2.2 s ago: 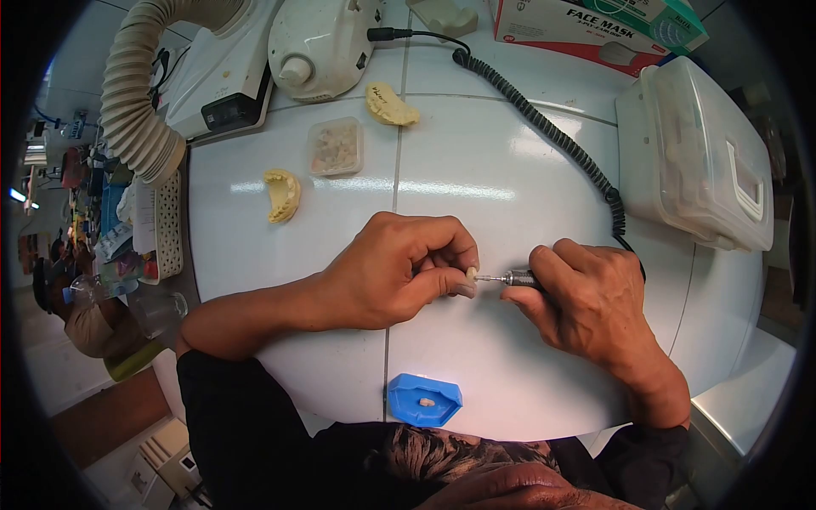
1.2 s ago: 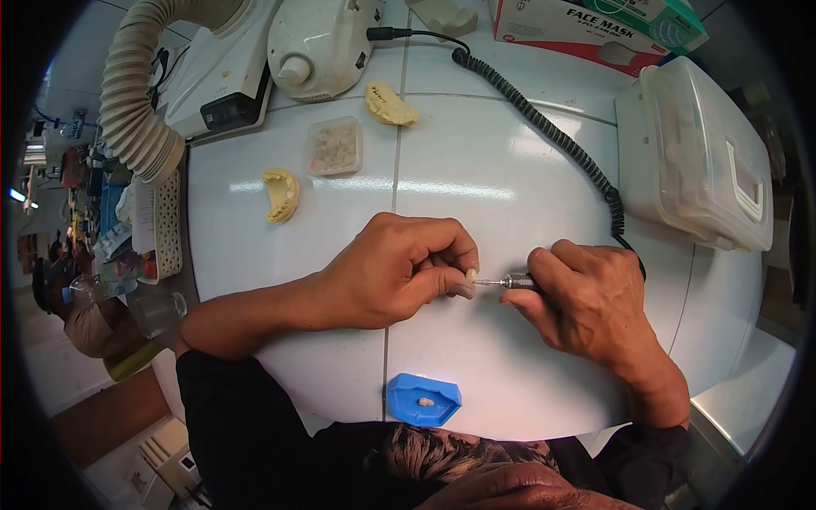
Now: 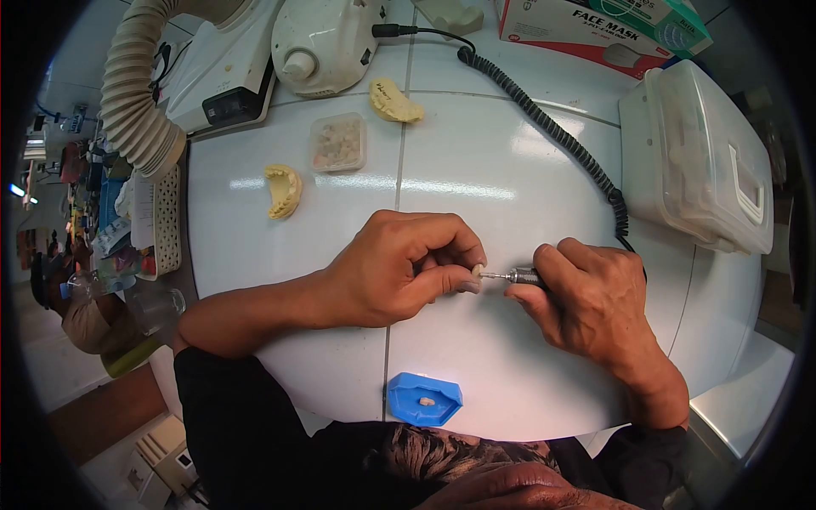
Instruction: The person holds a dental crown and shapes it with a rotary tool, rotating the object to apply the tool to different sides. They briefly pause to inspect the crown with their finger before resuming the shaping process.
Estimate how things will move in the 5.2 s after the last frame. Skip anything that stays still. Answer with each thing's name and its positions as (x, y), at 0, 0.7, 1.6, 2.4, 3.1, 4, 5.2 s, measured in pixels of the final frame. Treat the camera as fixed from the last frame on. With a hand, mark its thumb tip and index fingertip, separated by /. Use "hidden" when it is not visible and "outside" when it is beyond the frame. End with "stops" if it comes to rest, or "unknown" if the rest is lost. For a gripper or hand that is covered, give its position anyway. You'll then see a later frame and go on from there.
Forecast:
small ivory dental crown: (478, 270) (475, 249) (477, 257) (476, 261) (479, 258) (476, 260) (473, 255)
corded rotary tool handpiece: (532, 275) (546, 262) (531, 332) (525, 328) (525, 329) (529, 333) (544, 260)
left hand: (467, 279)/(470, 264) (465, 265)/(474, 241) (468, 265)/(473, 248) (468, 272)/(471, 255) (468, 273)/(479, 245) (465, 274)/(476, 253) (466, 269)/(468, 250)
right hand: (506, 291)/(557, 284) (520, 273)/(563, 274) (517, 300)/(490, 260) (516, 298)/(492, 262) (509, 301)/(505, 280) (513, 300)/(494, 258) (522, 271)/(563, 266)

